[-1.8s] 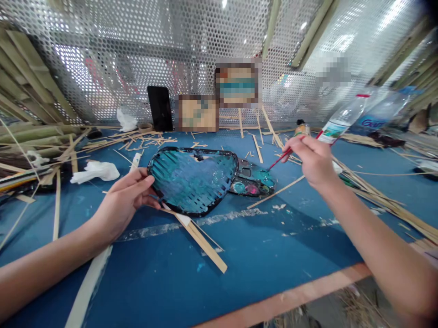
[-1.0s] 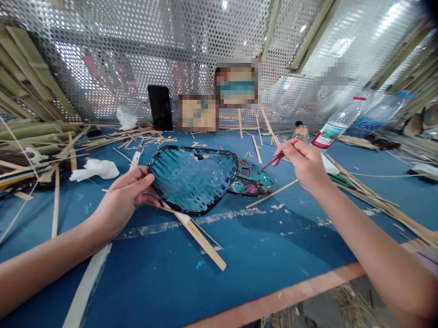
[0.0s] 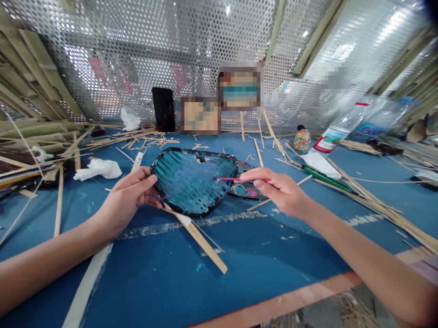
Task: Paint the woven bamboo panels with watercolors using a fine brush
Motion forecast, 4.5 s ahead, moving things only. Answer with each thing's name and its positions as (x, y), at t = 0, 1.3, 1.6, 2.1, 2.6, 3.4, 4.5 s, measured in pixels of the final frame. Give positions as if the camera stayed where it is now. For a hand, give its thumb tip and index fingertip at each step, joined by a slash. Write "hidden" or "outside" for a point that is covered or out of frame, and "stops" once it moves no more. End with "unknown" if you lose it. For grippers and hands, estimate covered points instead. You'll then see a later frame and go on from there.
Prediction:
fine red paintbrush: (236, 179) (272, 160) (274, 161) (271, 161) (287, 151) (249, 175) (243, 186)
right hand: (258, 178)/(244, 176) (276, 151)/(272, 159) (273, 153)/(270, 161) (272, 154)/(269, 162) (301, 147)/(289, 149) (266, 182)/(253, 177) (261, 189)/(249, 188)

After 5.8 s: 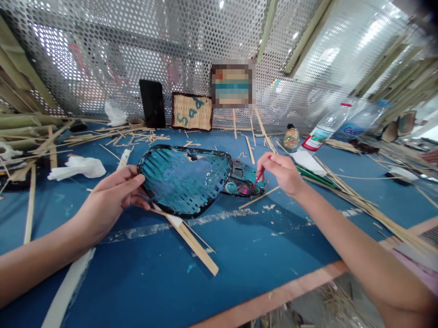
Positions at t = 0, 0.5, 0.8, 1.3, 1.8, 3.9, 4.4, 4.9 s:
heart-shaped blue woven bamboo panel: (185, 179) (186, 180) (185, 181) (188, 180) (191, 185) (195, 235) stops
fine red paintbrush: (260, 174) (256, 174) (255, 173) (257, 175) (249, 175) hidden hidden (252, 174)
metal scissors: hidden hidden hidden hidden hidden (332, 157) (360, 177) (360, 177)
left hand: (150, 180)/(150, 180) (148, 177)/(148, 181) (147, 178)/(148, 181) (147, 177)/(147, 179) (157, 181)/(157, 183) (377, 161)/(371, 171) (410, 165)/(394, 173) unknown
right hand: (266, 158)/(263, 168) (258, 162)/(256, 173) (257, 162)/(254, 174) (257, 161)/(256, 174) (253, 168)/(248, 177) unknown

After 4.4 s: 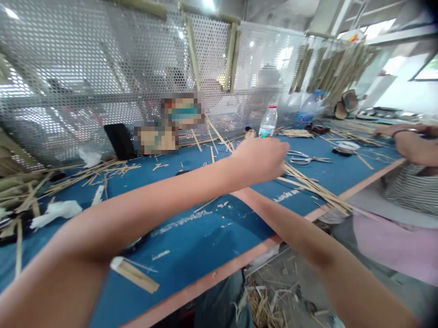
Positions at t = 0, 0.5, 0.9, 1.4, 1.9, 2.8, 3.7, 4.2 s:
heart-shaped blue woven bamboo panel: (133, 244) (133, 244) (110, 232) (95, 226) (101, 221) stops
fine red paintbrush: hidden (196, 185) (194, 188) (195, 184) (193, 188) (201, 172) (198, 175) (196, 175)

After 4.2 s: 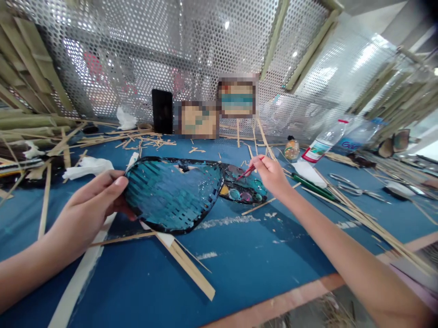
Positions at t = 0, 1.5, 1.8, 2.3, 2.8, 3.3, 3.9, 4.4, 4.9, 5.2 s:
fine red paintbrush: (250, 169) (256, 166) (257, 167) (270, 161) (218, 200) (219, 196) (224, 198) (261, 169) (253, 171) (261, 163)
right hand: (254, 159)/(250, 167) (254, 157)/(253, 168) (254, 157)/(254, 168) (278, 148)/(271, 158) (236, 203)/(219, 199) (235, 198)/(220, 196) (234, 199)/(220, 199) (268, 152)/(265, 162) (255, 159)/(252, 168) (263, 153)/(261, 163)

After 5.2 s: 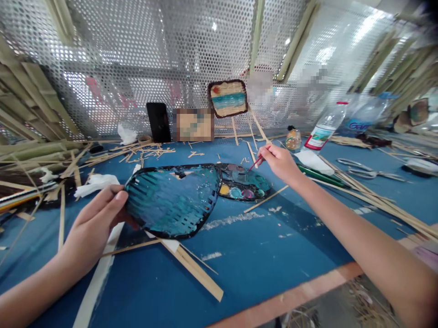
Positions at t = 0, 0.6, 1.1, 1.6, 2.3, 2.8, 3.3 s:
fine red paintbrush: (259, 159) (257, 162) (257, 164) (258, 163) (219, 209) (215, 208) (213, 203)
right hand: (259, 149)/(259, 159) (257, 151)/(258, 161) (255, 154)/(256, 164) (253, 155)/(255, 164) (236, 218)/(217, 217) (232, 214)/(218, 214) (229, 212)/(217, 211)

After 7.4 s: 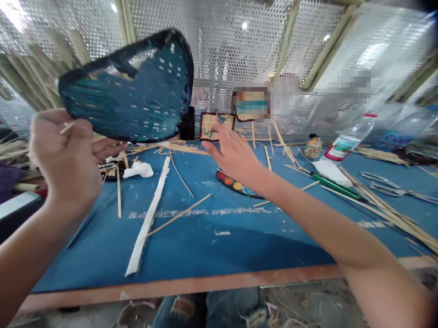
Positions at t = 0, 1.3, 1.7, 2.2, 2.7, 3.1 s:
heart-shaped blue woven bamboo panel: (133, 93) (29, 77) (161, 134) (188, 170) (206, 184) (197, 183)
fine red paintbrush: (218, 121) (203, 141) (259, 150) (249, 164) (269, 163) (264, 166)
flat bamboo handle with white tape: (181, 148) (180, 160) stops
left hand: (93, 130)/(73, 119) (16, 133)/(6, 123) (126, 150)/(122, 145) (158, 163)/(158, 160) (169, 177)/(171, 173) (169, 174)/(170, 172)
right hand: (205, 142)/(210, 135) (193, 145)/(198, 143) (260, 141)/(255, 149) (249, 157)/(244, 165) (274, 144)/(267, 162) (263, 153)/(262, 168)

